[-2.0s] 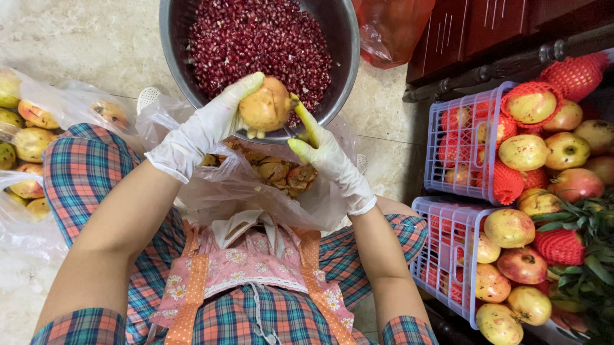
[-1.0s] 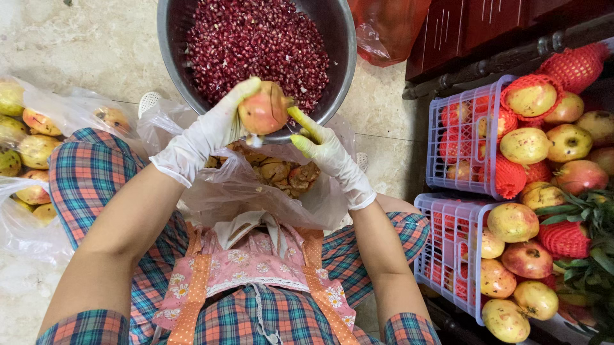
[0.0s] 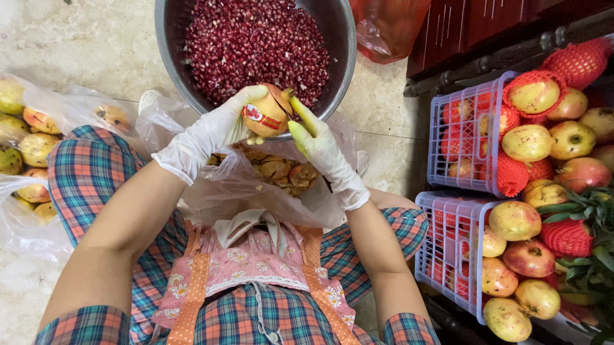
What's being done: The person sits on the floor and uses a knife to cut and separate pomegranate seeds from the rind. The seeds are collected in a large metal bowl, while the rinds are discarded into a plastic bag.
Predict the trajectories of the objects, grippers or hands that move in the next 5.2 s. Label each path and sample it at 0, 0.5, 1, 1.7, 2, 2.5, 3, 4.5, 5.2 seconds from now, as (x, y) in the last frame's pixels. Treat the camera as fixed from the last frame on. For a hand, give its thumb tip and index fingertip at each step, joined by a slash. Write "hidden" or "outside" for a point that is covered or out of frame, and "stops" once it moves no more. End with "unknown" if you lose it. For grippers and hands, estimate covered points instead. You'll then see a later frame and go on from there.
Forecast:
yellow-red pomegranate: (267, 110) (270, 103) (263, 99) (211, 60) (211, 60) (211, 60) (211, 60) (211, 60) (230, 66)
black-handled knife: (305, 138) (307, 157) (304, 151) (306, 155) (310, 154) (308, 144) (312, 139) (322, 155) (309, 160)
pomegranate rind cap: (288, 98) (291, 95) (284, 93) (295, 84) (285, 101) (292, 87) (292, 86) (278, 147) hidden
left hand: (260, 87)/(279, 114) (265, 93)/(269, 88) (275, 109)/(269, 79) (285, 86)/(282, 60) (294, 85)/(298, 89) (288, 80)/(297, 86) (283, 76)/(285, 69) (294, 153)/(283, 149) (237, 62)/(218, 43)
right hand: (291, 126)/(292, 101) (301, 97)/(295, 127) (285, 109)/(284, 89) (302, 102)/(288, 113) (292, 111)/(292, 133) (299, 100)/(294, 119) (305, 95)/(293, 114) (326, 108)/(314, 98) (298, 114)/(287, 97)

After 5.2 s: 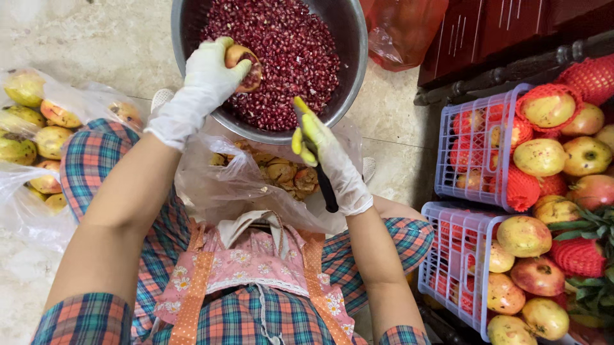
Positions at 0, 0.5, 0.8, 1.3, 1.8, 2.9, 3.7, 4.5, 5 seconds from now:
yellow-red pomegranate: (242, 69) (276, 88) (275, 92) (275, 92) (275, 82) (271, 97) (269, 95) (269, 108) (271, 84)
black-handled knife: (316, 164) (312, 163) (311, 164) (303, 154) (294, 143) (334, 157) (314, 172) (301, 149) (308, 164)
red and white fruit sticker: hidden hidden hidden hidden (289, 89) (312, 82) hidden hidden hidden
left hand: (249, 65)/(232, 46) (289, 88)/(277, 61) (288, 90)/(279, 65) (284, 85)/(280, 66) (259, 51)/(289, 71) (267, 70)/(283, 85) (283, 89)/(276, 68) (266, 78)/(280, 86) (271, 69)/(266, 63)
right hand: (306, 117)/(297, 101) (298, 123)/(298, 100) (290, 133)/(297, 99) (292, 131)/(301, 98) (288, 138)/(307, 92) (329, 98)/(329, 78) (290, 134)/(293, 105) (293, 140)/(297, 106) (297, 131)/(296, 106)

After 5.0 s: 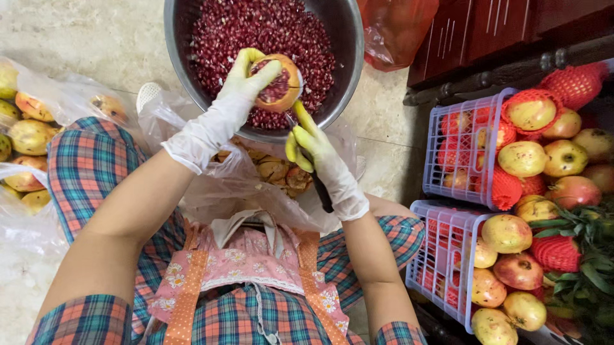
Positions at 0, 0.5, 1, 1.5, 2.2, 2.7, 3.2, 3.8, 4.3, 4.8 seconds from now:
left hand: (275, 67)/(268, 61) (285, 83)/(276, 58) (261, 61)/(282, 82) (277, 83)/(269, 53) (266, 63)/(277, 74) (284, 83)/(266, 50) (264, 67)/(279, 76) (274, 77)/(264, 59) (275, 73)/(270, 59) (270, 71)/(268, 65)
right hand: (300, 130)/(298, 105) (294, 126)/(297, 98) (295, 124)/(301, 96) (293, 119)/(291, 95) (296, 120)/(300, 95) (293, 119)/(286, 96) (290, 123)/(301, 89) (292, 124)/(291, 96) (286, 124)/(299, 88) (305, 123)/(309, 101)

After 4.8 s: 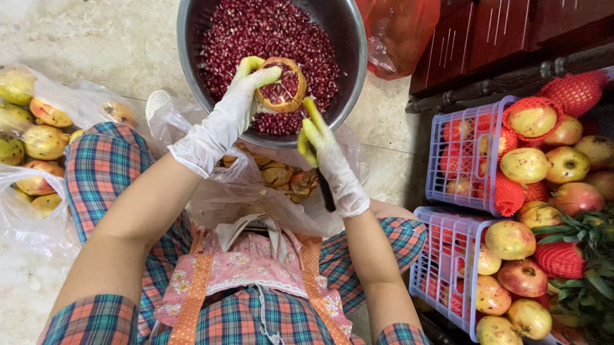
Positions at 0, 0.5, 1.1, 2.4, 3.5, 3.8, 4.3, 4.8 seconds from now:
yellow-red pomegranate: (281, 84) (279, 83) (292, 93) (280, 81) (282, 56) (282, 56) (289, 58) (284, 52)
black-handled knife: (318, 165) (303, 162) (298, 149) (302, 153) (340, 78) (299, 86) (308, 88) (320, 79)
left hand: (272, 73)/(270, 67) (281, 79)/(271, 61) (295, 100)/(274, 65) (243, 50)/(264, 64) (269, 55)/(279, 55) (269, 56)/(279, 53) (275, 60)/(284, 57) (269, 60)/(281, 59)
right hand: (307, 124)/(310, 102) (293, 122)/(287, 101) (315, 80)/(290, 84) (282, 105)/(286, 100) (301, 114)/(310, 93) (287, 119)/(279, 121) (294, 119)/(288, 121) (299, 114)/(289, 115)

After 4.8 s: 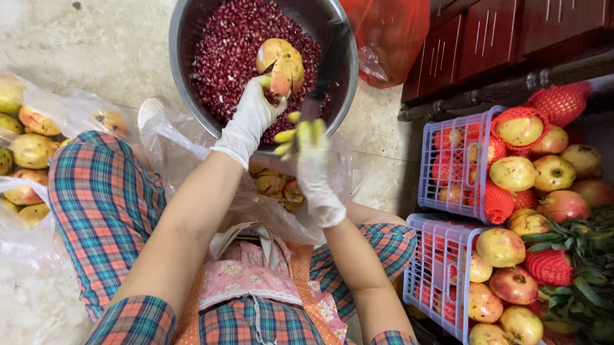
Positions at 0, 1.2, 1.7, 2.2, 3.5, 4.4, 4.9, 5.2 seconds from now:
yellow-red pomegranate: (281, 67) (275, 73) (275, 74) (275, 75) (281, 71) (272, 78) (270, 72) (276, 69)
black-handled knife: (318, 93) (327, 82) (312, 97) (308, 102) (322, 96) (298, 106) (302, 95) (325, 97)
left hand: (267, 75)/(278, 73) (265, 75)/(276, 75) (269, 77)/(276, 73) (272, 81)/(280, 72) (270, 74)/(283, 87) (271, 87)/(271, 64) (259, 68)/(271, 68) (266, 66)/(277, 68)
right hand: (298, 126)/(289, 127) (310, 128)/(297, 127) (306, 142)/(290, 142) (306, 142)/(291, 142) (319, 134)/(301, 137) (300, 129)/(288, 138) (298, 139)/(285, 142) (304, 142)/(291, 143)

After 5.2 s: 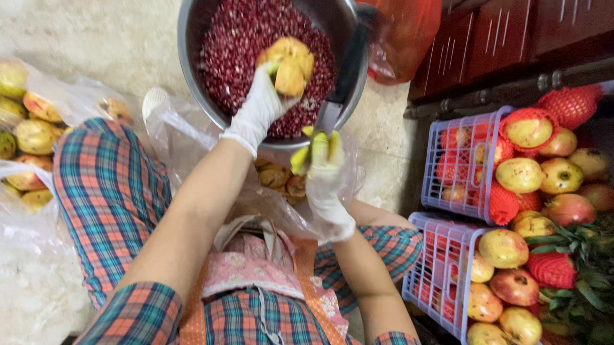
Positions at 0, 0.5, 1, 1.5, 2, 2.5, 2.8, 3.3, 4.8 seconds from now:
black-handled knife: (338, 96) (330, 97) (327, 96) (331, 93) (326, 93) (337, 86) (309, 98) (312, 100) (346, 92)
left hand: (277, 62)/(288, 64) (280, 66)/(297, 67) (279, 69)/(290, 66) (280, 78)/(290, 74) (277, 67)/(288, 69) (283, 60)/(285, 62) (275, 69)/(279, 49) (271, 49)/(277, 51) (273, 60)/(288, 59)
right hand: (313, 139)/(300, 140) (314, 139)/(300, 139) (317, 137)/(300, 136) (320, 135)/(305, 133) (324, 128)/(309, 128) (336, 121)/(320, 117) (315, 126)/(299, 129) (322, 129)/(303, 131) (301, 135)/(286, 137)

